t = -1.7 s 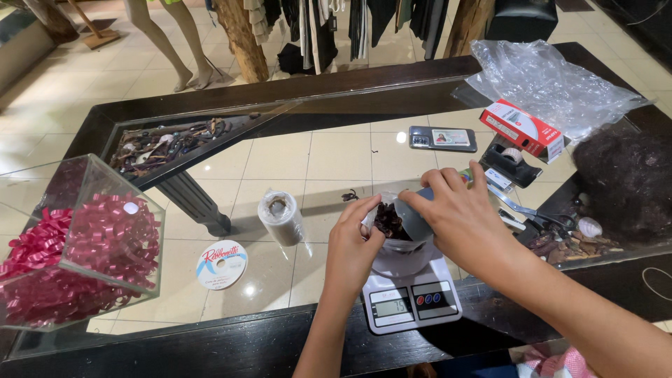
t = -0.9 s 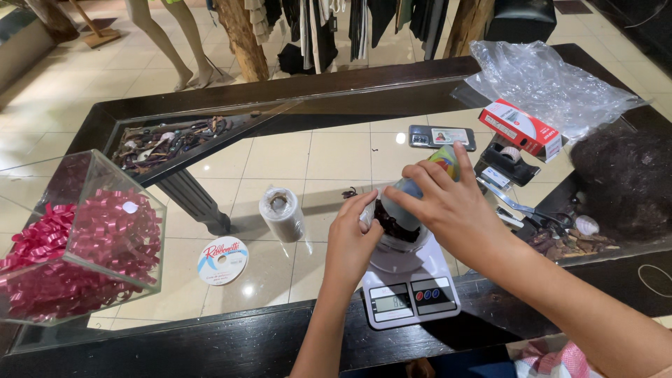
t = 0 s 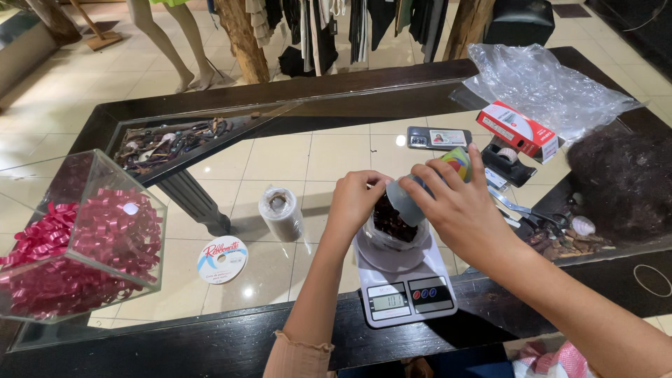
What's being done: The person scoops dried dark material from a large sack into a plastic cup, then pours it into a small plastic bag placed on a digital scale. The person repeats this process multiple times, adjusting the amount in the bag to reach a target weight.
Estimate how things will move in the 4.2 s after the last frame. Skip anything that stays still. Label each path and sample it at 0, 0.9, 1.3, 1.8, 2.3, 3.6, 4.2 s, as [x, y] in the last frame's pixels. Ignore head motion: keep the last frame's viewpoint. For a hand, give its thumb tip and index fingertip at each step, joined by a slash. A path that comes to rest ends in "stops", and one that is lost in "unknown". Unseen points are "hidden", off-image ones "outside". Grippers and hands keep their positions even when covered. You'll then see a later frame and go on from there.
translucent plastic cup: [422, 189] [416, 198] [415, 202] [412, 197] [414, 191] [465, 193] [470, 195]
small clear plastic bag of dried petals: [394, 230] [386, 216] [388, 220] [393, 221] [398, 232] [397, 227] [398, 227]
left hand: [386, 185]/[392, 184] [400, 241]/[410, 242] [404, 245]/[410, 238] [409, 237]/[409, 233] [375, 205]/[367, 200] [377, 215]/[366, 207] [374, 212]/[365, 203]
right hand: [437, 204]/[406, 182] [436, 215]/[408, 178] [438, 212]/[403, 180] [440, 208]/[404, 179] [439, 202]/[399, 184] [456, 214]/[478, 178] [471, 190]/[494, 170]

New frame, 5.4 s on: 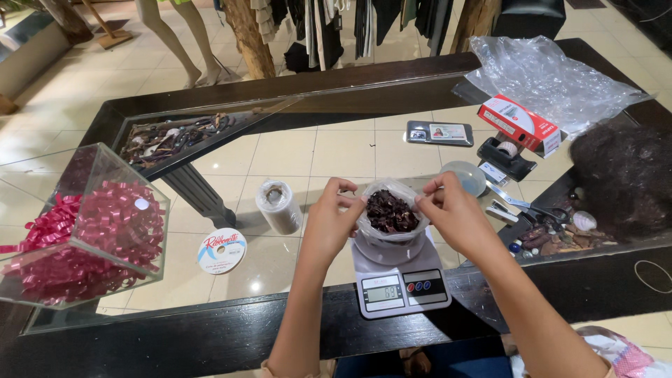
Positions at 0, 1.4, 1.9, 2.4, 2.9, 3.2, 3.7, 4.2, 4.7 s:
left hand: [361, 200]/[354, 193] [352, 193]/[359, 187] [347, 193]/[364, 177] [334, 177]/[338, 163] [337, 194]/[344, 182] [320, 200]/[336, 176] [308, 203]/[321, 175] [273, 189]/[282, 176] [259, 186]/[267, 179]
right hand: [420, 202]/[430, 196] [424, 186]/[412, 182] [392, 234]/[382, 182] [403, 184]/[395, 179] [413, 160]/[411, 141] [394, 188]/[382, 173] [412, 157]/[407, 162] [365, 168]/[359, 169] [349, 194]/[340, 185]

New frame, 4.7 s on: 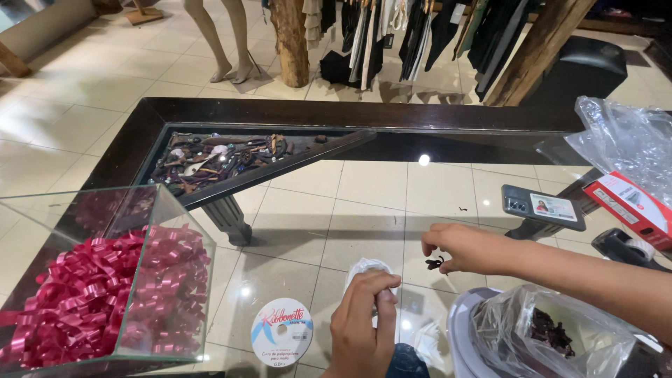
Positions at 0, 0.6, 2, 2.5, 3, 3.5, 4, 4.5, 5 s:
small clear plastic bag of dried petals: [544, 334] [544, 334] [532, 325] [539, 329] stops
tiny dark dried petal fragment: [463, 209] [463, 209] [463, 209] [463, 209] [463, 209] [463, 209] [465, 209] [477, 217] [593, 278]
left hand: [384, 289]/[396, 280] [379, 291]/[391, 283] [529, 359]/[544, 344] [547, 377]/outside outside/[551, 357] [483, 332]/[473, 308] [492, 331]/[482, 309] [493, 334]/[485, 315] [494, 343]/[491, 329]
right hand: [444, 272]/[431, 257] [446, 264]/[437, 261] [570, 332]/[568, 325] [599, 344]/[575, 343] [619, 292]/[621, 281] [517, 220]/[511, 219] [473, 212]/[469, 209] [488, 220]/[487, 222] [611, 291]/[607, 283]

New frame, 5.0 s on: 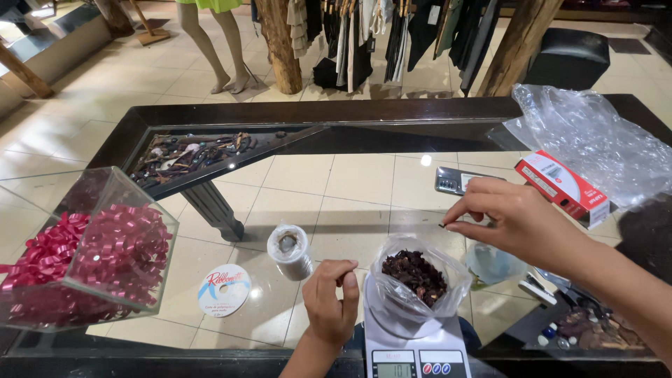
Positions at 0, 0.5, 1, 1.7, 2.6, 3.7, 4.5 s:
left hand: [352, 275]/[356, 267] [380, 281]/[385, 271] [393, 270]/[387, 264] [369, 261]/[388, 243] [363, 251]/[383, 243] [373, 278]/[391, 229] [379, 282]/[397, 237]
right hand: [449, 232]/[446, 225] [433, 273]/[444, 274] [431, 315]/[441, 295] [460, 296]/[445, 286] [480, 270]/[472, 266] [424, 281]/[408, 260] [460, 289]/[431, 271]

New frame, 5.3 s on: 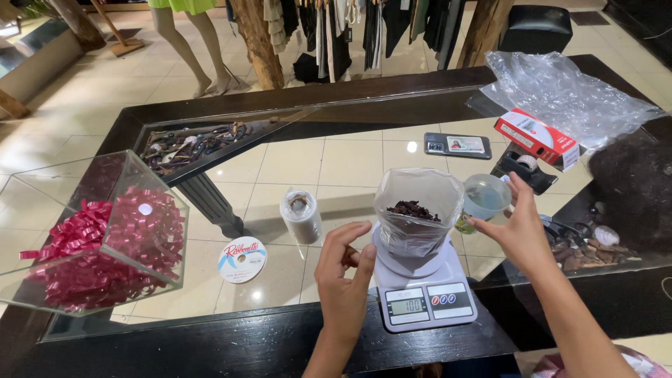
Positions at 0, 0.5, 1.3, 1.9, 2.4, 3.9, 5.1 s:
translucent plastic cup: [482, 202] [515, 221] outside outside outside outside outside
left hand: [372, 245]/[371, 226] [404, 278]/[408, 267] outside outside outside outside outside
right hand: [470, 222]/[512, 173] [499, 238]/[543, 204] outside outside outside outside outside

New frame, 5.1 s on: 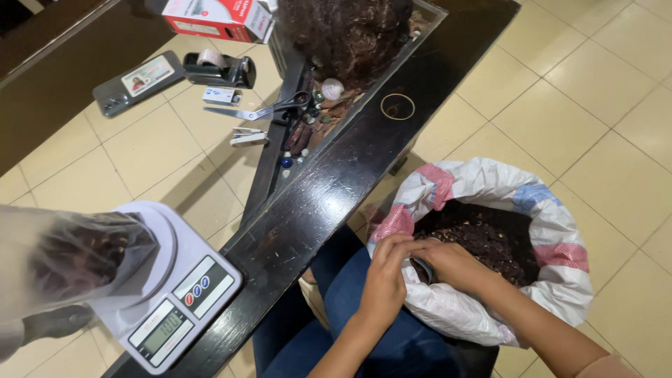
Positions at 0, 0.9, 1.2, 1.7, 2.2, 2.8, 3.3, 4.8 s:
translucent plastic cup: [424, 267] [446, 245] [455, 247] [471, 226] [375, 202] [84, 186] outside outside
small clear plastic bag of dried petals: [74, 260] [74, 260] [74, 260] [74, 260] [74, 260] [74, 260] [85, 237] [95, 243]
left hand: [392, 268]/[420, 244] [387, 273]/[416, 244] [389, 269]/[416, 242] [361, 260]/[370, 242] [152, 352]/[161, 329] outside outside outside
right hand: [434, 271]/[405, 253] [445, 272]/[436, 226] [452, 273]/[446, 226] [464, 260]/[464, 198] [376, 252]/[364, 160] [109, 250]/[64, 135] outside [13, 258]/outside

